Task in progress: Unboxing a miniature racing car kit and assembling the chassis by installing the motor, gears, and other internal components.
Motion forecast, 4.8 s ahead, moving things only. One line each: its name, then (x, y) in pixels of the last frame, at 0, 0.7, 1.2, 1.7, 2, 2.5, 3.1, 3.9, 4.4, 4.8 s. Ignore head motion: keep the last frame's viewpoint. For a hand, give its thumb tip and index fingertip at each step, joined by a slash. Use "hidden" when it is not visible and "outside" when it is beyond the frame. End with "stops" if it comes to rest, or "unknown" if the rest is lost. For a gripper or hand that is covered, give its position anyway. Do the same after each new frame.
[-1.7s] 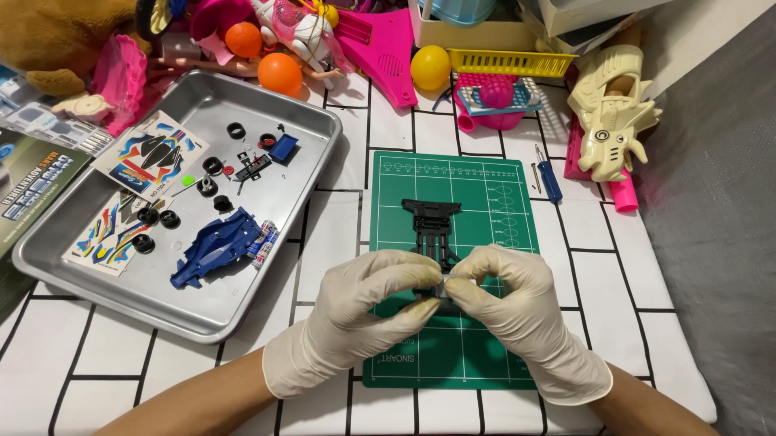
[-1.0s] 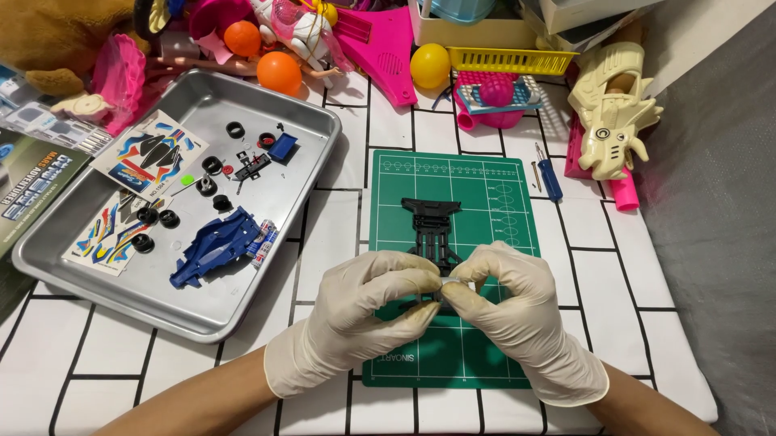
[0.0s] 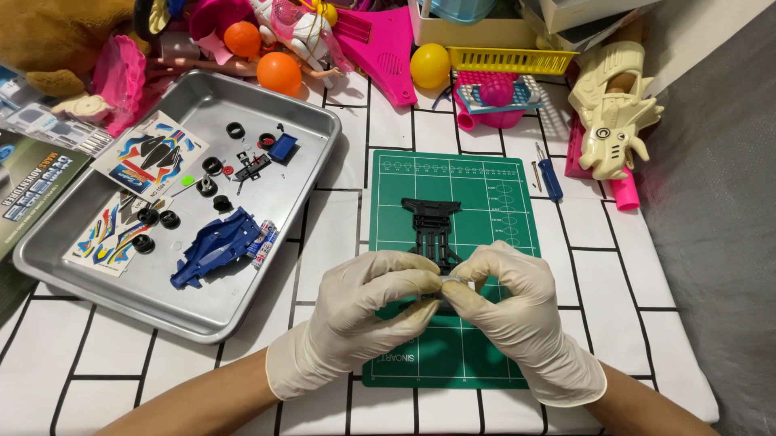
left hand: (437, 288)/(437, 278) (440, 297)/(431, 267) (429, 290)/(422, 261) (429, 296)/(420, 269) (430, 296)/(420, 270) (429, 288)/(426, 257) (440, 298)/(433, 276) (431, 297)/(420, 270) (433, 297)/(424, 272) (433, 297)/(426, 272)
right hand: (443, 283)/(458, 293) (452, 288)/(451, 286) (443, 293)/(452, 249) (457, 283)/(456, 258) (458, 285)/(455, 258) (465, 280)/(438, 235) (468, 283)/(439, 247) (467, 310)/(447, 260) (445, 305)/(445, 268) (444, 305)/(445, 266)

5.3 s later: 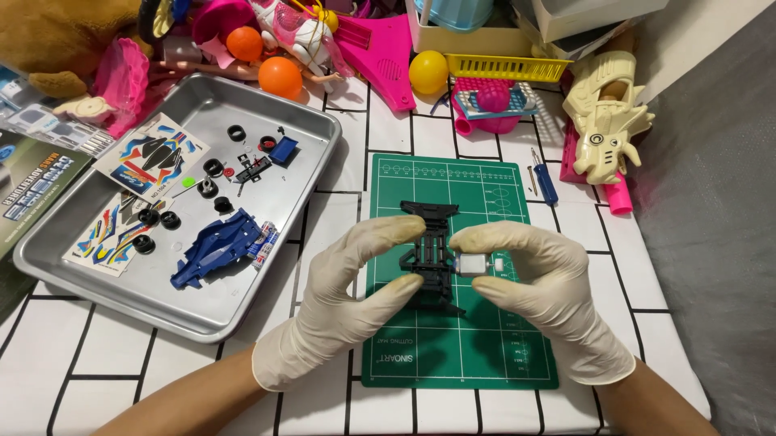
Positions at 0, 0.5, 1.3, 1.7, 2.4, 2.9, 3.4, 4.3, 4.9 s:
small silver motor with white pinion: (473, 264) (494, 290) (499, 307) (489, 303) hidden hidden hidden hidden hidden
small metal contact strip: (228, 173) (227, 174) (227, 174) (233, 180) (404, 277) (423, 301) (437, 271) hidden hidden
left hand: (419, 276)/(411, 232) (302, 180)/(305, 159) (227, 186)/(227, 168) (220, 181)/(226, 177) (397, 275)/(395, 268) (419, 304)/(422, 293) (420, 331)/(423, 249) (418, 320)/(419, 242) (424, 320)/(415, 244)
right hand: (469, 283)/(471, 246) (496, 305)/(487, 283) (499, 321)/(500, 304) (494, 310)/(487, 280) (456, 282)/(443, 274) (439, 307)/(435, 304) (449, 275)/(447, 273) (439, 269)/(441, 269) (437, 271)/(434, 263)

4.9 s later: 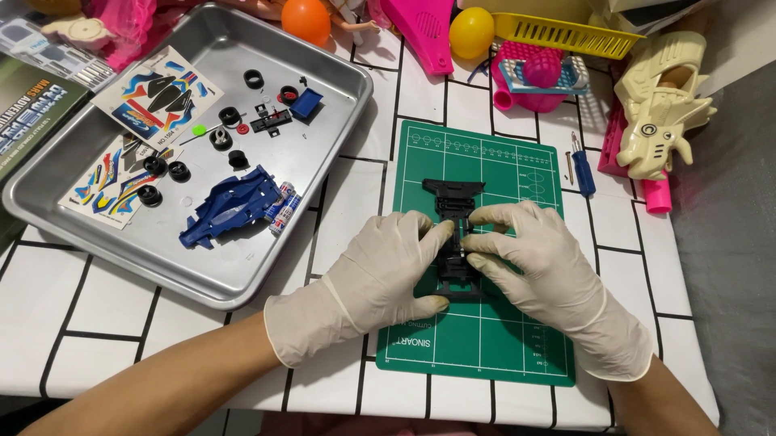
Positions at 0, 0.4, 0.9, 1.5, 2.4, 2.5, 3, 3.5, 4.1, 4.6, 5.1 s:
black plastic car chassis: (455, 241) (453, 239) (454, 241) (455, 240) (465, 245) (465, 244) (463, 242) (462, 242) (468, 245) stops
left hand: (445, 304)/(446, 225) (444, 304)/(446, 227) (443, 302)/(441, 232) (445, 302)/(440, 237) (442, 303)/(446, 239) (441, 303)/(446, 239) (441, 303)/(447, 238) (442, 302)/(446, 237) (457, 307)/(455, 231) (467, 303)/(481, 185) (191, 75)/(230, 47)
right hand: (469, 256)/(467, 247) (464, 256)/(460, 255) (465, 261)/(463, 261) (464, 251)/(466, 254) (487, 248)/(476, 238) (486, 250)/(477, 240) (482, 259)/(469, 254) (484, 255)/(472, 254) (501, 234)/(491, 218) (512, 237)/(517, 186) (526, 226)/(544, 175)

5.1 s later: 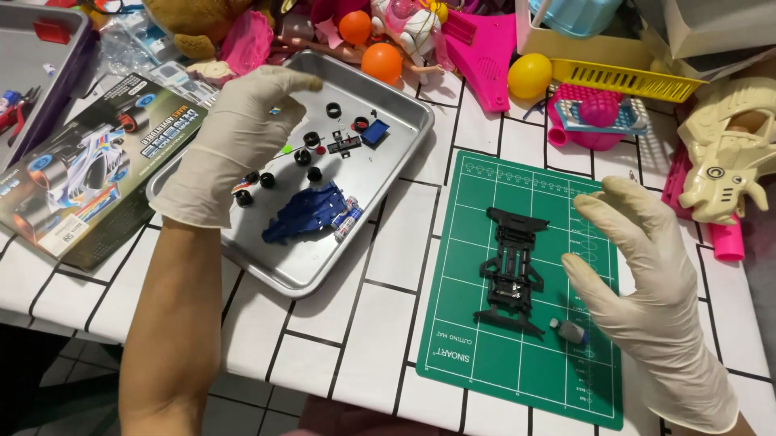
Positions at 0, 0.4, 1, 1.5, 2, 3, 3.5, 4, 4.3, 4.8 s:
small bent metal terminal clip: (303, 155) (303, 155) hidden hidden hidden (475, 280) (489, 291) (499, 297) (502, 299) (543, 261)
black rubber tire: (312, 139) (314, 137) (306, 136) hidden hidden (298, 126) stops
left hand: (290, 104)/(322, 84) (300, 141)/(313, 142) (304, 131)/(309, 129) (309, 141)/(312, 136) (313, 143)/(314, 140) (463, 287)/(466, 284) (480, 305)/(483, 296) (488, 306)/(496, 302) (488, 306)/(496, 298) (488, 287)/(485, 273)
right hand: (569, 251)/(587, 203) (567, 251)/(576, 210) (566, 254)/(574, 214) (567, 255)/(572, 214) (567, 254)/(574, 214) (499, 299)/(500, 277) (495, 291)/(497, 290) (505, 293)/(510, 291) (510, 295)/(512, 290) (542, 259)/(546, 252)

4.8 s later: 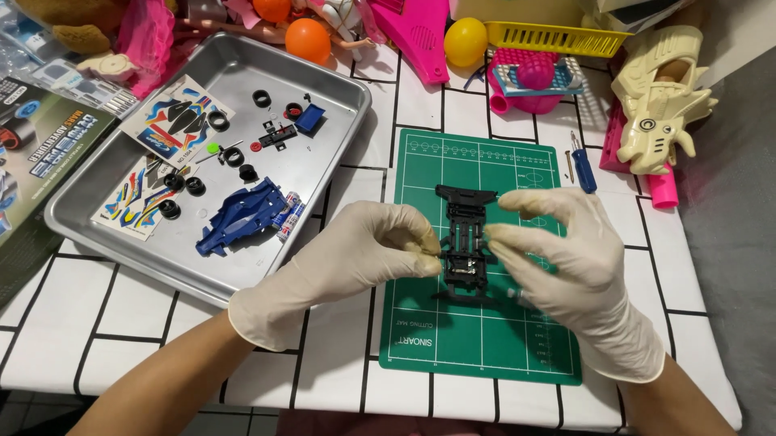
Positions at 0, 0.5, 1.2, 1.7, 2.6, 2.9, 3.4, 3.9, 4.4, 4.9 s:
small bent metal terminal clip: (487, 239) (469, 207) (468, 210) (475, 214) hidden hidden hidden hidden hidden hidden
left hand: (439, 271)/(436, 256) (434, 307)/(447, 273) (432, 302)/(446, 277) (434, 305)/(448, 278) (436, 310)/(450, 278) (440, 313)/(455, 277) stops
right hand: (489, 234)/(491, 228) (470, 206)/(471, 200) (471, 212)/(469, 210) (478, 216)/(473, 208) (476, 212)/(478, 216) (479, 209)/(480, 213) (485, 201)/(494, 219) (480, 206)/(493, 218) (460, 206)/(465, 211) (465, 205)/(466, 208)

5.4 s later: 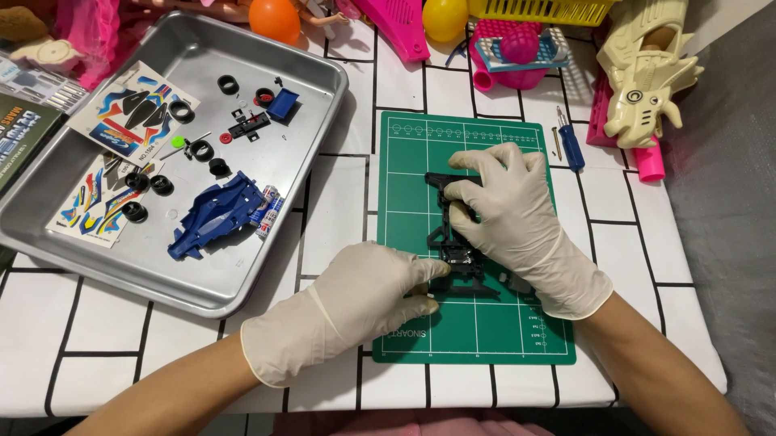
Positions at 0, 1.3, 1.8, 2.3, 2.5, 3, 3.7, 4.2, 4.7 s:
right hand: (456, 198)/(452, 195) (466, 176)/(458, 199) (461, 202)/(445, 192) (451, 196)/(448, 193) (449, 188)/(447, 191) (450, 181)/(453, 193) (450, 188)/(450, 191) (454, 199)/(449, 195) (458, 195)/(454, 193)

